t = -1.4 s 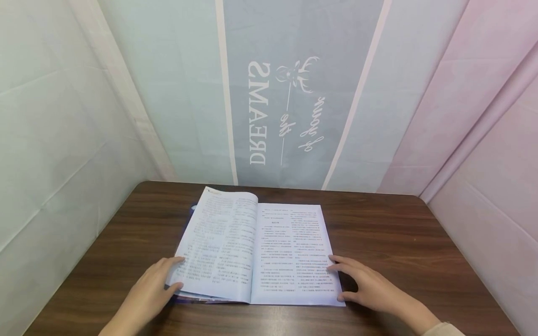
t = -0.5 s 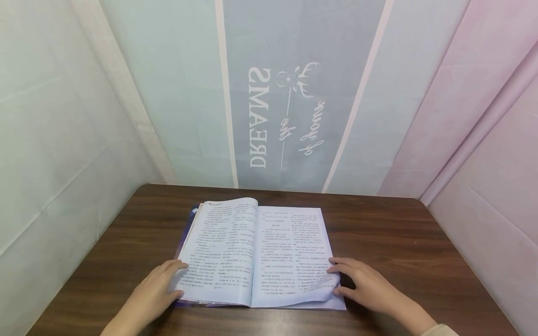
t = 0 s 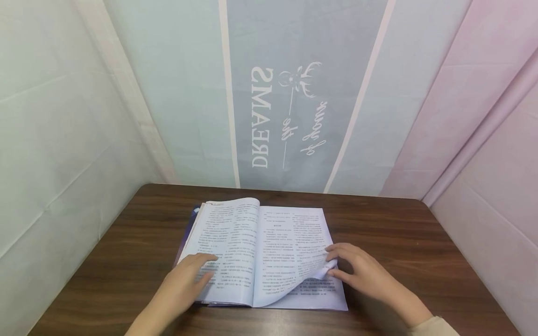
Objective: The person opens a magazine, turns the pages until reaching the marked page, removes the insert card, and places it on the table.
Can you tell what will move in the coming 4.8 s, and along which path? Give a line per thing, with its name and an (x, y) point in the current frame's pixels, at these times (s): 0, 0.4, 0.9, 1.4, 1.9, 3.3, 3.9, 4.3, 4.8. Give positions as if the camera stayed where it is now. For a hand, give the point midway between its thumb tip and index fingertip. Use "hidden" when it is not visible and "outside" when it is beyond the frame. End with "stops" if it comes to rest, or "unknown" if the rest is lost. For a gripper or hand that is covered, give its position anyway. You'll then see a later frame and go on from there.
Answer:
left hand: (218, 270) (253, 269) (285, 267) (293, 258) (279, 253) (199, 256) (190, 274) (187, 281) (182, 282)
right hand: (333, 272) (323, 261) (310, 252) (298, 248) (294, 245) (332, 287) (337, 291) (337, 291) (335, 285)

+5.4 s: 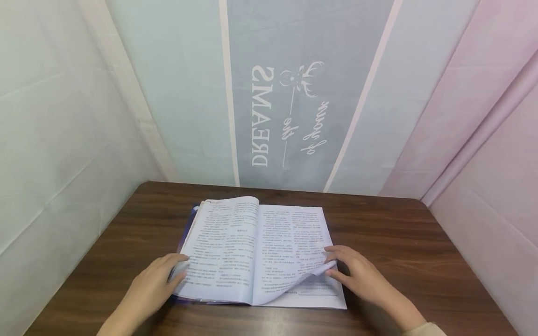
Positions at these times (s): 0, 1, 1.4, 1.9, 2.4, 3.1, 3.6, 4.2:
left hand: (188, 271) (244, 257) (262, 261) (281, 257) (285, 253) (254, 240) (229, 242) (198, 252)
right hand: (330, 273) (310, 254) (301, 250) (294, 247) (291, 247) (303, 253) (317, 265) (329, 281)

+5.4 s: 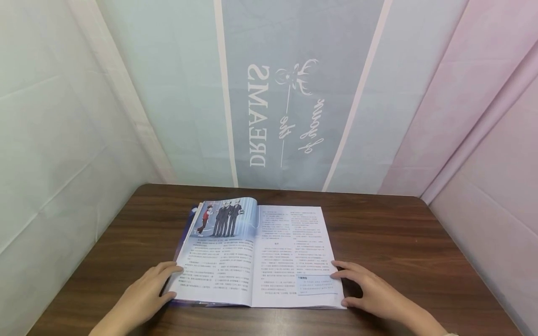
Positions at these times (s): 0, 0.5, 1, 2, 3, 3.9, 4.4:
left hand: (180, 287) (185, 284) (205, 266) (277, 262) (275, 252) (217, 249) (193, 254)
right hand: (342, 294) (337, 286) (332, 275) (309, 254) (306, 241) (323, 261) (333, 272)

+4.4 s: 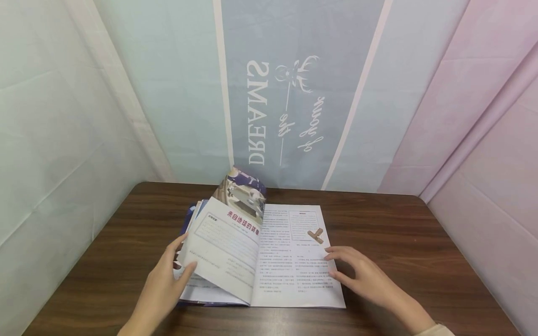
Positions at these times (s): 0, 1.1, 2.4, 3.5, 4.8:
left hand: (192, 253) (180, 280) (183, 285) (232, 260) (265, 248)
right hand: (333, 270) (337, 290) (331, 276) (311, 253) (288, 235)

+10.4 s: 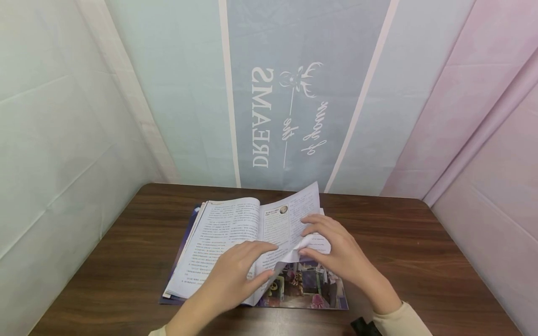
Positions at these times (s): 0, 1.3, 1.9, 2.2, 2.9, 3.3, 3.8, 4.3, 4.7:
left hand: (280, 263) (257, 246) (214, 248) (203, 253) (191, 274) (190, 282) stops
right hand: (307, 249) (307, 243) (321, 256) (326, 262) (338, 277) (337, 285) stops

